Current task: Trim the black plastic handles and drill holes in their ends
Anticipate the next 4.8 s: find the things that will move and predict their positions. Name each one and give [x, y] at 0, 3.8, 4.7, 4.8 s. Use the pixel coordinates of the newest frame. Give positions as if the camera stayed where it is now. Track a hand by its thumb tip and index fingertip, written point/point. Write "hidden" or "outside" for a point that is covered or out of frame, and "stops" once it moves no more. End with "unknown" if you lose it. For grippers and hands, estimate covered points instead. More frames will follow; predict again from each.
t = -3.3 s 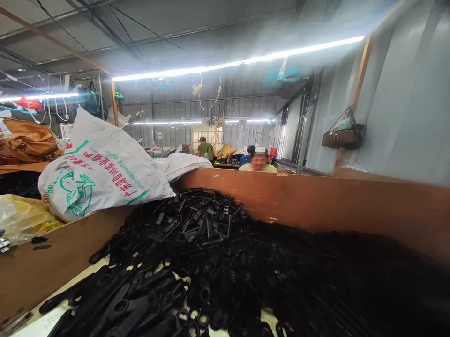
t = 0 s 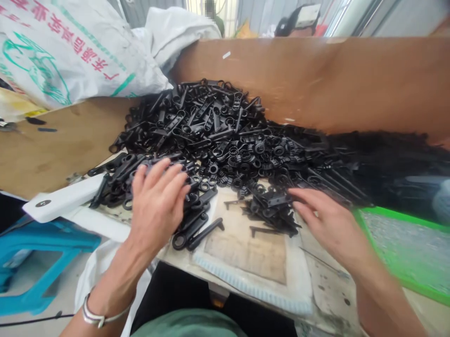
black plastic handle: hidden [220, 233] [237, 239] [239, 230]
left hand: [185, 186]/[187, 177] [228, 215]/[242, 227] [242, 225]/[261, 233] [253, 239]/[260, 231]

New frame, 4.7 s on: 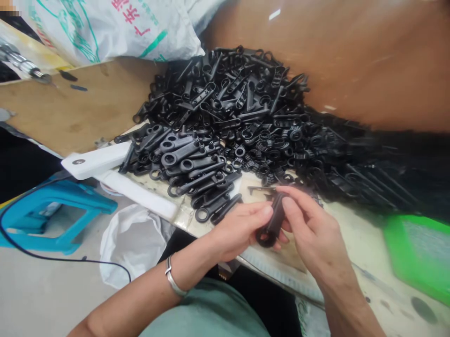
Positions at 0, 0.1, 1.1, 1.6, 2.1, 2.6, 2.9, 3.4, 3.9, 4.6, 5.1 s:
black plastic handle: [271, 221] [273, 213] [276, 200] [300, 228] [289, 223] [290, 224] [232, 193] [234, 192] [227, 192] stops
black plastic handle: hidden hidden hidden hidden hidden hidden hidden [334, 210] [286, 240] [284, 235] [281, 234]
left hand: [283, 208]/[297, 220] [290, 224]/[294, 218] [286, 206]/[291, 194] [293, 237]/[306, 232] [285, 234]/[294, 225] [262, 227]/[290, 215] [222, 194]/[231, 183] [240, 200]/[245, 188] [299, 239]/[298, 243] [293, 239]/[293, 238] [294, 240]/[300, 232]
right hand: [286, 198]/[278, 189] [284, 200]/[277, 193] [276, 219]/[278, 207] [296, 229]/[295, 216] [279, 225]/[281, 222] [327, 233]/[321, 217] [336, 200]/[336, 201] [366, 228]/[358, 227] [317, 198]/[311, 188] [370, 198]/[366, 197] [295, 217]/[296, 214]

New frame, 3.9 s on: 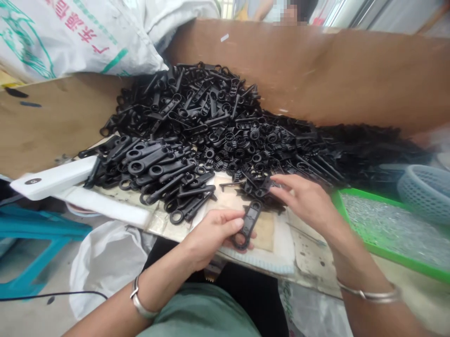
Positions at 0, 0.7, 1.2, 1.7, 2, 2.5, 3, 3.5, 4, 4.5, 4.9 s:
black plastic handle: [247, 225] [245, 220] [243, 220] [242, 223] [241, 227] [240, 218] [242, 216] [242, 225] [203, 190] hidden hidden
black plastic handle: hidden hidden hidden hidden hidden hidden hidden hidden hidden [255, 241] [217, 221]
left hand: [254, 221]/[259, 226] [249, 221]/[254, 222] [250, 222]/[258, 216] [247, 219]/[254, 214] [245, 212]/[254, 226] [248, 222]/[257, 211] [243, 228]/[255, 218] [217, 238]/[238, 221] [207, 203]/[208, 193] [250, 243]/[261, 236] [219, 215]/[226, 205]
right hand: [275, 187]/[272, 179] [303, 179]/[303, 179] [250, 203]/[254, 201] [247, 202]/[251, 203] [245, 204]/[248, 208] [245, 207]/[241, 200] [243, 211]/[240, 205] [254, 218]/[245, 212] [290, 183]/[291, 187] [278, 228]/[269, 236] [236, 180]/[235, 187]

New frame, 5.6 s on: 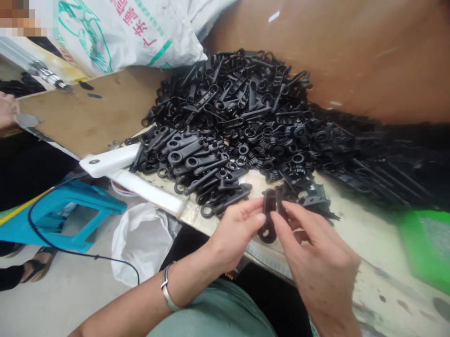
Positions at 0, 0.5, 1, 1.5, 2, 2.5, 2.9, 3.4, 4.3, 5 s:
black plastic handle: [268, 216] [267, 207] [274, 215] [273, 214] [275, 217] [286, 225] [279, 221] [293, 235] [293, 236] [253, 202]
left hand: [280, 216]/[288, 201] [282, 221]/[286, 196] [275, 232]/[294, 217] [278, 227]/[289, 216] [273, 217]/[266, 191] [282, 234]/[297, 226] [282, 231]/[292, 226] [295, 242]/[285, 258] [280, 243]/[297, 235] [238, 204]/[261, 202]
right hand: [281, 214]/[283, 202] [278, 221]/[270, 203] [280, 209]/[270, 192] [279, 202]/[273, 192] [283, 222]/[279, 215] [282, 227]/[280, 219] [279, 223]/[276, 215] [293, 216]/[288, 220] [277, 233]/[279, 229] [315, 244]/[317, 218]

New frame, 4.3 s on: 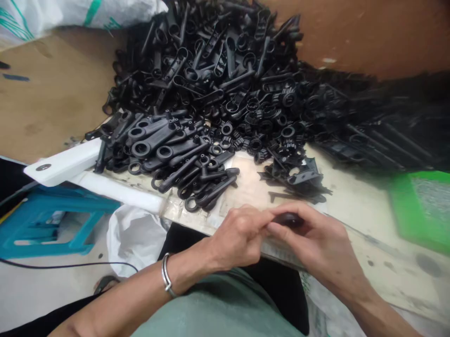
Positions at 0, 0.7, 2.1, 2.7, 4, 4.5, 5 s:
black plastic handle: [284, 220] [237, 192] [200, 171] stops
black plastic handle: hidden hidden hidden outside outside [430, 253] [381, 236]
bunch of black plastic handle halves: hidden hidden [378, 158] [353, 167] [361, 171] [357, 168] [350, 161]
left hand: [271, 230]/[289, 217] [219, 197]/[246, 191] [401, 186]/outside [370, 189]/[392, 176] [414, 167]/[421, 174] unknown
right hand: [267, 220]/[269, 215] [308, 225]/[309, 197] unknown

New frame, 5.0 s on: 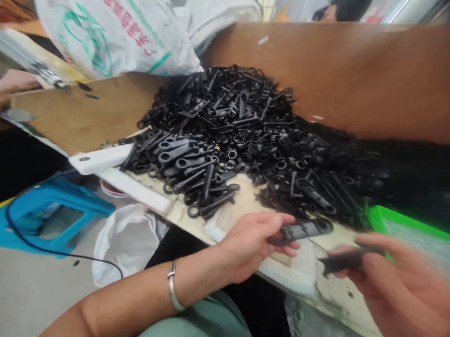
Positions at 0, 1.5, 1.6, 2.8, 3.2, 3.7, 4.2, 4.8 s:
black plastic handle: [352, 259] [294, 222] [295, 223] [288, 226] [285, 227] [285, 228] [282, 224] [277, 235]
ribbed black plastic handle half: [301, 230] [292, 228] [293, 228] [288, 229] [285, 230] [285, 231] [281, 225] [277, 236]
left hand: [294, 217]/[296, 223] [301, 234]/[295, 224] [301, 237]/[295, 227] [296, 241]/[302, 226] [288, 238]/[300, 224] [291, 241]/[304, 244] [293, 236]/[292, 246] [277, 244]/[289, 251]
right hand: [360, 257]/[360, 241] [308, 213]/[306, 202] [303, 213]/[303, 203] [295, 220]/[297, 207] [293, 223]/[292, 214] [287, 230]/[287, 219] [285, 215]/[283, 213] [291, 219]/[278, 223]

